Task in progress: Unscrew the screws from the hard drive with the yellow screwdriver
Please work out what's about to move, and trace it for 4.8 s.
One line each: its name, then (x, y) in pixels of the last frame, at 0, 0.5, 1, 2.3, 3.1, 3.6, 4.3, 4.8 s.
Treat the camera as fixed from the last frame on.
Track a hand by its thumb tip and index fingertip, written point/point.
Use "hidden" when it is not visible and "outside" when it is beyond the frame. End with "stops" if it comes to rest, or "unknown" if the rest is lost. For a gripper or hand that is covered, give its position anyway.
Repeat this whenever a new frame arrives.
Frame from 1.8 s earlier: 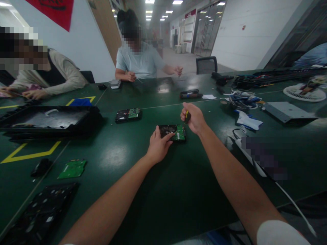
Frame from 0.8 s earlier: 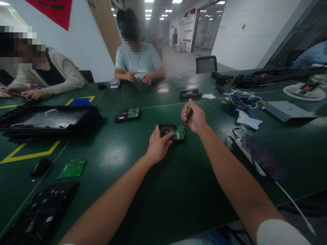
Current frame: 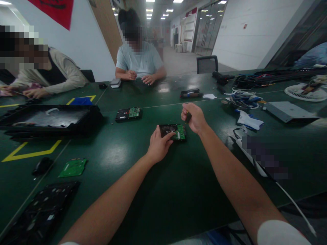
right hand: (183, 103)/(188, 110) (185, 100)/(185, 111) (190, 97)/(184, 111) (185, 101)/(186, 110) (187, 99)/(185, 111) (184, 102)/(181, 109) (185, 100)/(182, 108) (185, 99)/(182, 106)

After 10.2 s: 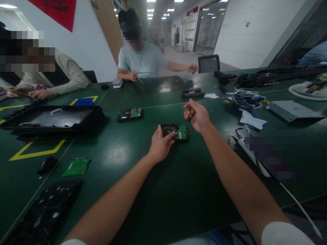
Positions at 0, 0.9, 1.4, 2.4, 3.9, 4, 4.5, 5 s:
right hand: (192, 96)/(186, 107) (194, 94)/(184, 106) (189, 97)/(184, 108) (189, 98)/(183, 108) (188, 117)/(186, 115) (189, 121)/(185, 117) (186, 120)/(189, 119) (187, 123)/(188, 123)

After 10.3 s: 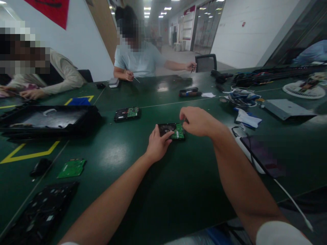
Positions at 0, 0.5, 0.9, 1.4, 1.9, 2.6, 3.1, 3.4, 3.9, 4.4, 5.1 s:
yellow and black screwdriver: (184, 119) (183, 120) (181, 121) (179, 122) (180, 119) (184, 114) (179, 111) stops
right hand: (186, 122)/(182, 120) (181, 116)/(180, 118) (179, 111)/(179, 121) (173, 113)/(173, 122) (174, 107)/(174, 117) (176, 106)/(184, 105) (181, 112)/(176, 107) (181, 112)/(178, 108) (182, 112)/(176, 105) (179, 112)/(176, 106) (182, 110)/(178, 104)

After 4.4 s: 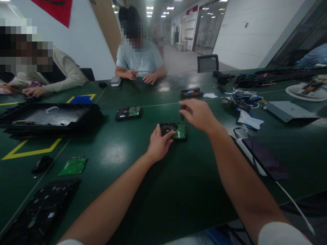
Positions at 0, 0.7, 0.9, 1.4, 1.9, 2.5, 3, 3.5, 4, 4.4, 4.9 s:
yellow and black screwdriver: (181, 110) (182, 110) (183, 111) (187, 109) (189, 110) (189, 111) (188, 112) (188, 117) (187, 113) (189, 111) (187, 113)
right hand: (180, 112)/(178, 106) (184, 110)/(180, 104) (185, 110)/(181, 105) (185, 111)/(185, 106) (182, 109)/(184, 106) (182, 112)/(185, 112) (179, 111)/(181, 112) (184, 106)/(190, 116) (179, 105)/(182, 113) (183, 108)/(183, 114) (182, 117)/(183, 108)

